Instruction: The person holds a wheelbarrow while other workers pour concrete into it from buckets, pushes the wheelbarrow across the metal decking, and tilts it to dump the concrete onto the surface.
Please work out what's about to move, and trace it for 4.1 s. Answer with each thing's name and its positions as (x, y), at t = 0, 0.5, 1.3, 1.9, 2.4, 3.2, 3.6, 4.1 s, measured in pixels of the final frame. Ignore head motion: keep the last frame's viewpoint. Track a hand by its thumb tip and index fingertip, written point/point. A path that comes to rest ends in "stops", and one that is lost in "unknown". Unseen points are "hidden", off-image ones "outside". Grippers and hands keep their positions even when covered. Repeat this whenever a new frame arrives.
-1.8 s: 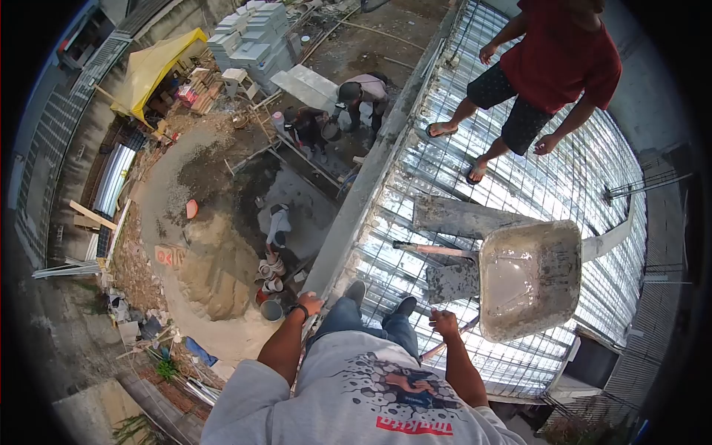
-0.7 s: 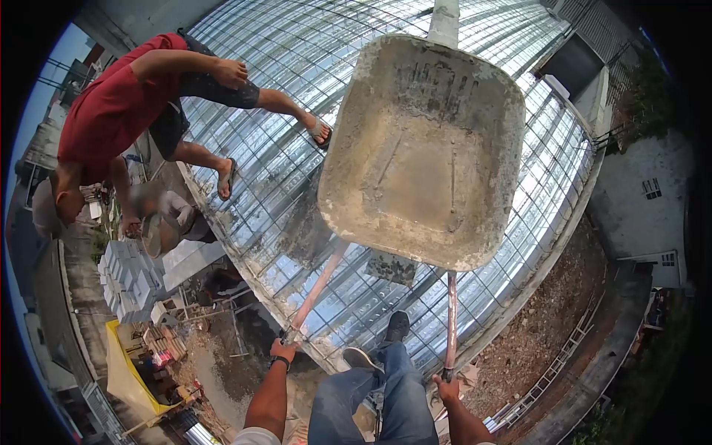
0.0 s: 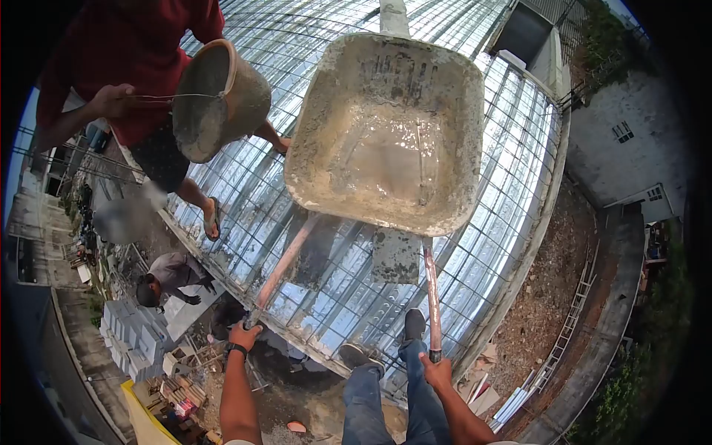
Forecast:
wheelbarrow with pink handles: (385, 147) (374, 153) (381, 155) (395, 139) (375, 153) (336, 222) (340, 189) (346, 164)
left hand: (260, 328)/(247, 326) (247, 315)/(237, 312) (256, 319)/(233, 308) (403, 354)/(392, 341) unknown
right hand: (422, 357)/(429, 367) (410, 349)/(417, 360) (408, 353)/(416, 362) (408, 358)/(414, 363) (407, 358)/(411, 359) (403, 358)/(408, 363) (413, 354)/(420, 358) (413, 352)/(420, 353)

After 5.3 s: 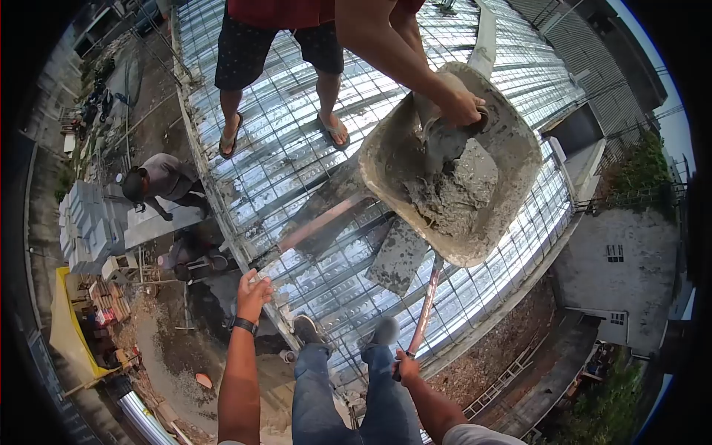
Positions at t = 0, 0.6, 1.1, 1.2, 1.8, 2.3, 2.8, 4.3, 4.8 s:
wheelbarrow with pink handles: (447, 178) (450, 179) (444, 169) (444, 170) (445, 171) (442, 171) (452, 174) (459, 170) (459, 168)
left hand: (265, 279)/(254, 270) (263, 287)/(256, 281) (279, 318)/(273, 314) (286, 326)/(279, 321) (291, 329)/(283, 323) (312, 313)/(314, 291) (628, 416)/(632, 397) (351, 340)/(341, 327) (250, 305)/(243, 307)
right hand: (398, 350)/(396, 358) (399, 350)/(397, 358) (398, 350)/(397, 359) (399, 350)/(397, 359) (399, 350)/(396, 358) (398, 351)/(399, 358) (399, 349)/(400, 358) (403, 355)/(404, 362) (417, 398)/(413, 407)

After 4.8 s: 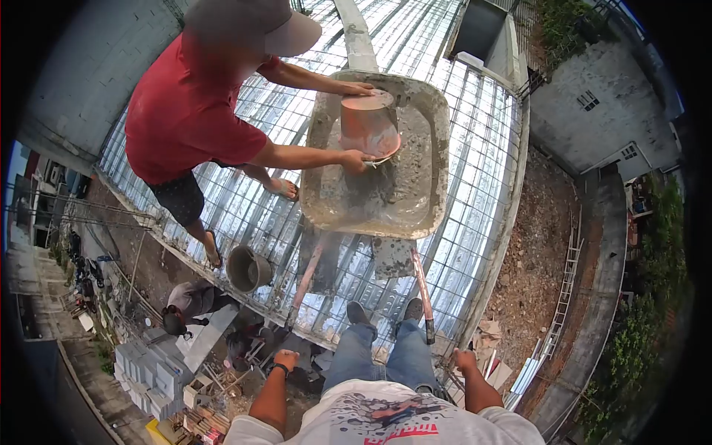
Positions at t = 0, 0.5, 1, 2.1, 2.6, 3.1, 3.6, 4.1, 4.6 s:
left hand: (298, 353)/(295, 356) (324, 318)/(319, 314) (349, 345)/(344, 345) (342, 346)/(339, 347) (324, 343)/(321, 343) (321, 340)/(319, 340) (330, 340)/(327, 339) (335, 344)/(332, 344) (337, 350)/(335, 352)
right hand: (454, 349)/(456, 357) (428, 328)/(430, 332) (465, 326)/(466, 330) (452, 318)/(455, 321) (434, 310)/(436, 314) (434, 320)/(437, 324) (437, 325)/(440, 329) (440, 327)/(443, 331) (436, 320)/(438, 324)

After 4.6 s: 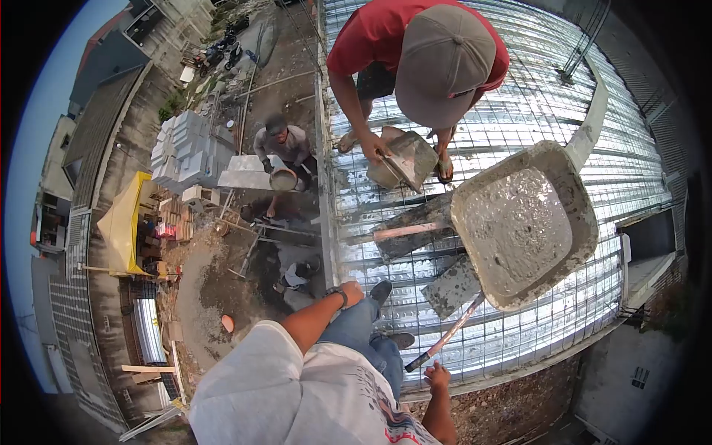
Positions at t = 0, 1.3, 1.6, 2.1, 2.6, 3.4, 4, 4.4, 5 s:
wheelbarrow with pink handles: (518, 226) (523, 227) (526, 226) (533, 230) (532, 239) (541, 238) (550, 257) (550, 257) (550, 242)
left hand: (363, 296)/(359, 295) (366, 291)/(363, 290) (370, 288)/(365, 286) (373, 287)/(370, 286) (373, 285)/(371, 280) (432, 277)/(431, 268) (596, 439)/(599, 422) (464, 342)/(460, 327) (371, 294)/(362, 287)
right hand: (437, 361)/(433, 365) (434, 354)/(431, 357) (435, 352)/(432, 356) (436, 354)/(433, 357) (419, 356)/(417, 362) (421, 356)/(419, 363) (427, 358)/(424, 364) (426, 366)/(423, 371) (417, 352)/(414, 359)

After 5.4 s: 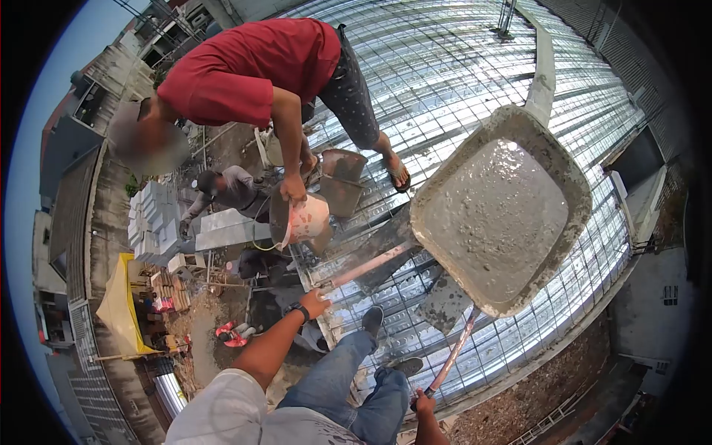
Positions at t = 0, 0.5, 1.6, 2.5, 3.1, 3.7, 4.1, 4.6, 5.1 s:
wheelbarrow with pink handles: (496, 215) (471, 191) (577, 129) (584, 49) (587, 30) (586, 19) (580, 2) outside outside
left hand: (332, 303)/(322, 293) (329, 292)/(321, 286) (353, 289)/(338, 281) (432, 210)/(417, 209) (489, 143)/(483, 147) (519, 93)/(511, 95) (531, 57)/(527, 60) (532, 41)/(528, 42) (540, 24)/(540, 27)
right hand: (418, 388)/(419, 393) (420, 386)/(420, 392) (463, 383)/(458, 396) (568, 271)/(570, 288) (597, 192)/(601, 205) (606, 129)/(611, 136) (604, 88)/(609, 95) (595, 67)/(601, 74) (591, 47)/(595, 50)

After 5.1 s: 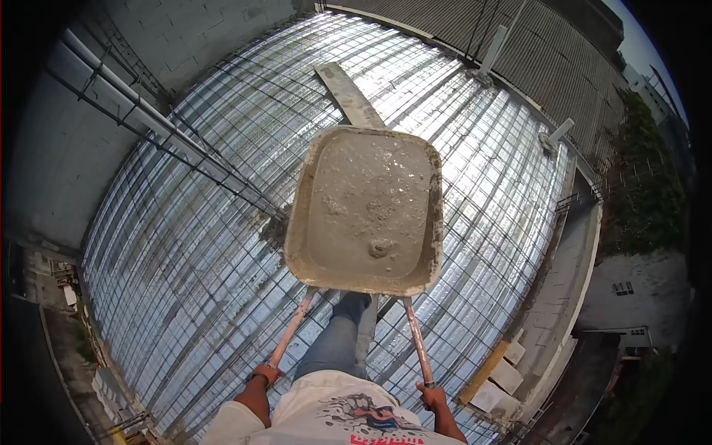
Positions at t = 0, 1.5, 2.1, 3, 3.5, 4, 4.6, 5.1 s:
wheelbarrow with pink handles: (366, 216) (345, 44) (325, 24) (300, 6) outside outside stops
left hand: (276, 384)/(282, 377) (348, 113)/(344, 122) (336, 68)/(334, 73) (310, 26)/(308, 27) (294, 6)/(290, 9) outside outside outside
right hand: (418, 385)/(424, 398) (429, 73)/(438, 76) (399, 35)/(406, 34) outside outside outside outside outside

